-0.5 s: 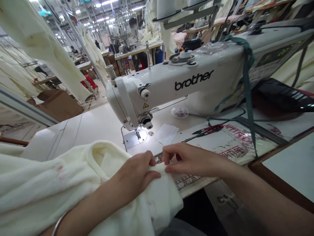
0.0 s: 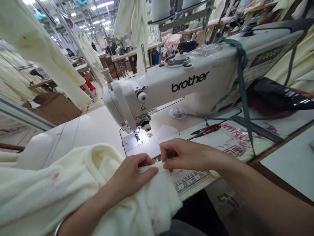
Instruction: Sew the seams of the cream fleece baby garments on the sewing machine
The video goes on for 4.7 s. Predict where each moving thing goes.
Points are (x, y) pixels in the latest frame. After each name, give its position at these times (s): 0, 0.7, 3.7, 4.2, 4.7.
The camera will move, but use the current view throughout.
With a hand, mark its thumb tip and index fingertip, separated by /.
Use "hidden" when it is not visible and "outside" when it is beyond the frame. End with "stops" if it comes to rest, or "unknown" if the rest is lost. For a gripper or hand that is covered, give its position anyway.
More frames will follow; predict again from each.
cream fleece baby garment: (88, 187) (82, 178) (80, 171) (83, 168) (70, 175)
left hand: (157, 168)/(154, 172) (138, 147)/(133, 150) (132, 137)/(131, 139) unknown
right hand: (167, 168)/(165, 164) (147, 144)/(150, 143) (149, 152)/(146, 164) (145, 155)/(136, 156) (144, 158)/(135, 157)

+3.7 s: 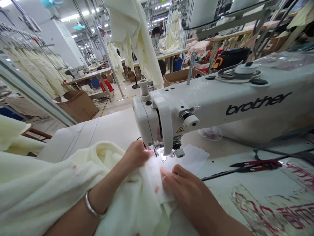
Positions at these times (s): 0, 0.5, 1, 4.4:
cream fleece baby garment: (93, 184) (97, 179) (83, 186) hidden
right hand: (173, 179)/(169, 194) (165, 179)/(155, 177) (166, 183)/(153, 179) unknown

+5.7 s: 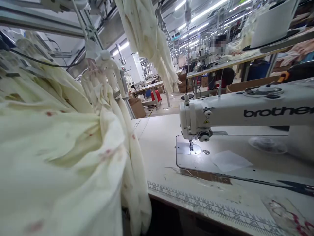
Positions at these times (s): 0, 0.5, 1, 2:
cream fleece baby garment: hidden (135, 150) (150, 148) (155, 149)

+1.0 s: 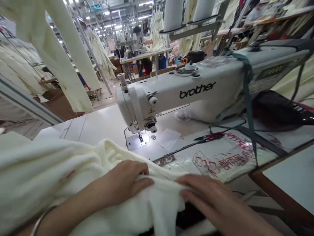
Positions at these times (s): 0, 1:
cream fleece baby garment: (86, 180) (95, 177)
left hand: (152, 183)/(145, 185) (162, 168)/(158, 169)
right hand: (187, 195)/(179, 192) (171, 166)/(172, 167)

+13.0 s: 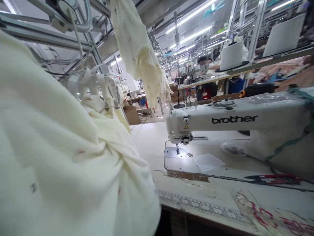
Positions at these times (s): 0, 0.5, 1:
cream fleece baby garment: hidden (126, 155) (140, 149)

